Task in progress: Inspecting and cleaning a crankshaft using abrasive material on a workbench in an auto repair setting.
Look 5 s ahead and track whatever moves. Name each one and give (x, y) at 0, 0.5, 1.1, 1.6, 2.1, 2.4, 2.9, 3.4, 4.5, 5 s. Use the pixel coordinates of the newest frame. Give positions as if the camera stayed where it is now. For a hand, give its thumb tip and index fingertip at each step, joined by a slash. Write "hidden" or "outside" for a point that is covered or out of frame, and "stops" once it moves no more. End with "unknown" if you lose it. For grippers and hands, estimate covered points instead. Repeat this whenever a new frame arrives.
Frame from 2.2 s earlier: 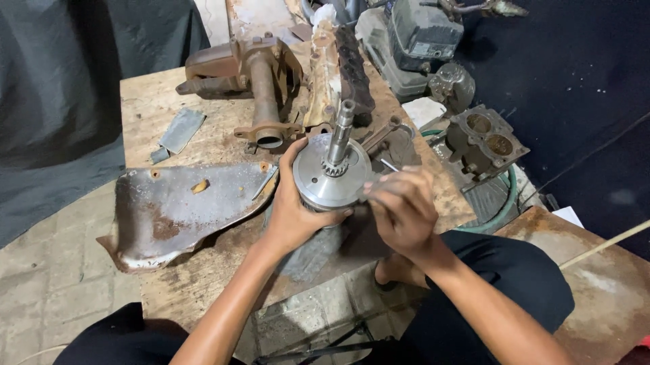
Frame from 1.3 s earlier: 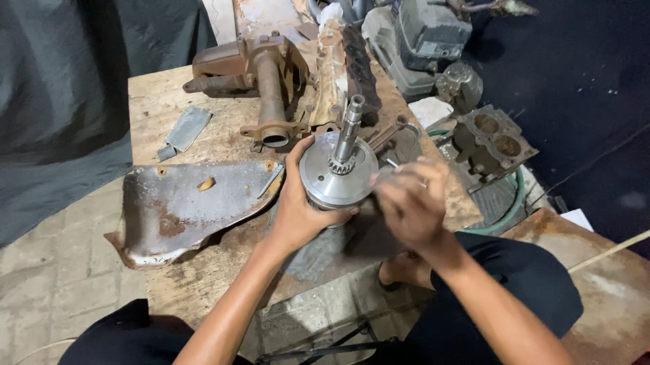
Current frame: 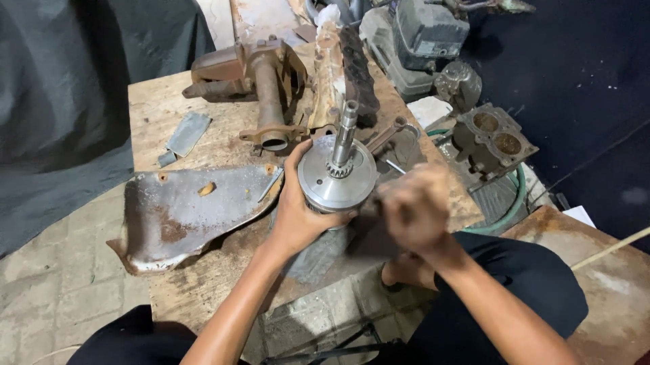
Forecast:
small folded piece of sandpaper: (373, 194) (373, 190) (375, 190) (358, 210) (359, 209) (360, 208) (362, 206) (372, 190) (358, 212) (373, 184)
right hand: (385, 190)/(385, 197) (379, 189)/(373, 189) (376, 189)/(377, 189) (360, 221)/(358, 215) (368, 195)/(375, 201) (372, 198)/(372, 204) (360, 212)/(361, 210) (377, 191)/(375, 188) (363, 220)/(360, 216) (376, 192)/(372, 189)

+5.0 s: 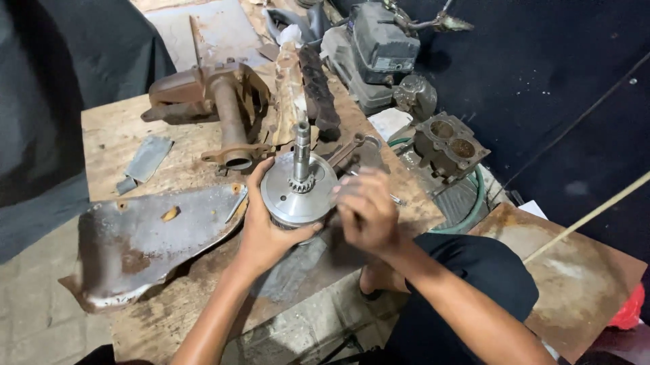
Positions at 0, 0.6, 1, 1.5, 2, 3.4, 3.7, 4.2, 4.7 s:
small folded piece of sandpaper: (335, 196) (336, 199) (337, 198) (324, 217) hidden hidden hidden hidden hidden
right hand: (338, 203)/(335, 201) (342, 197)/(335, 199) (339, 201)/(337, 201) (325, 216)/(322, 217) (335, 209)/(334, 203) (324, 217)/(320, 224) (334, 206)/(331, 211) (329, 221)/(321, 224) (337, 202)/(334, 206)

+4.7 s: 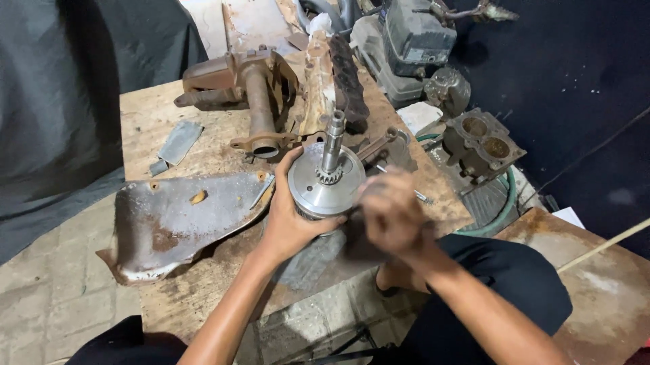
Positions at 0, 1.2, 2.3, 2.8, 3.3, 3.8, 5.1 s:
small folded piece of sandpaper: hidden (344, 214) (428, 144) (417, 156) (418, 145) (380, 181) (347, 214)
left hand: (347, 221)/(298, 147) (346, 215)/(297, 144) (345, 221)/(302, 143) (319, 229)/(318, 143) (339, 233)/(298, 146) (347, 217)/(296, 148) (348, 220)/(301, 144)
right hand: (363, 196)/(359, 201) (350, 224)/(343, 219) (431, 141)/(430, 136) (423, 151)/(416, 144) (427, 143)/(420, 126) (366, 183)/(361, 181) (344, 216)/(343, 217)

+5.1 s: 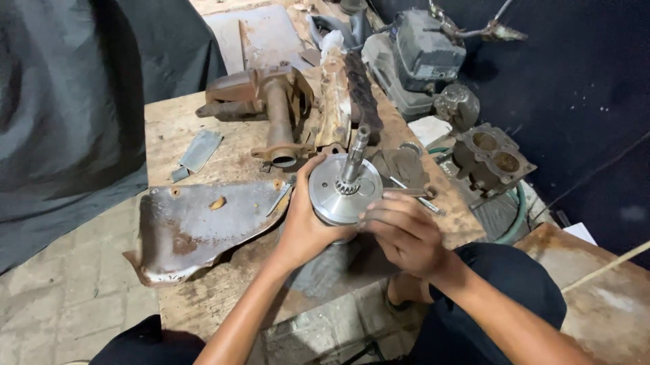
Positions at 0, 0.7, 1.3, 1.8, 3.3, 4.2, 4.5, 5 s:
small folded piece of sandpaper: (365, 222) (372, 217) (363, 222) hidden (345, 231) (378, 211) (379, 210) (364, 228)
left hand: (368, 228)/(322, 154) (370, 229)/(324, 153) (372, 227)/(323, 151) (368, 229)/(324, 154) (364, 223)/(322, 152) (374, 228)/(311, 168) stops
right hand: (362, 224)/(361, 225) (373, 218)/(367, 220) (374, 224)/(367, 226) (380, 209)/(374, 213) (344, 231)/(339, 235) (376, 212)/(376, 211) (374, 212)/(375, 214) (358, 236)/(358, 236)

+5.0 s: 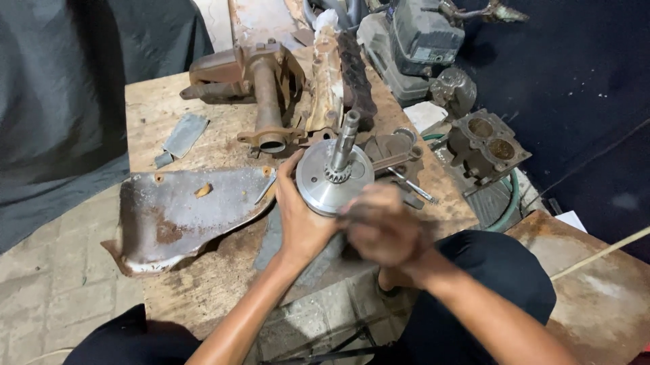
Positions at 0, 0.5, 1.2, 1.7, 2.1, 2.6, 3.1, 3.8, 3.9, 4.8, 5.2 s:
small folded piece of sandpaper: (353, 217) (348, 213) (458, 160) (403, 153) (373, 191) (353, 210) (369, 197) (373, 193) (359, 210) (376, 187) (367, 196)
left hand: (358, 208)/(297, 152) (354, 207)/(297, 152) (358, 214)/(305, 145) (354, 216)/(313, 137) (349, 219)/(316, 137) (352, 215)/(314, 137) stops
right hand: (347, 226)/(347, 226) (337, 221)/(340, 224) (462, 149)/(454, 137) (383, 146)/(384, 147) (361, 202)/(362, 195) (351, 213)/(350, 213) (366, 199)/(369, 199) (372, 199)/(371, 195) (347, 214)/(349, 213) (371, 195)/(371, 193) (361, 206)/(367, 206)

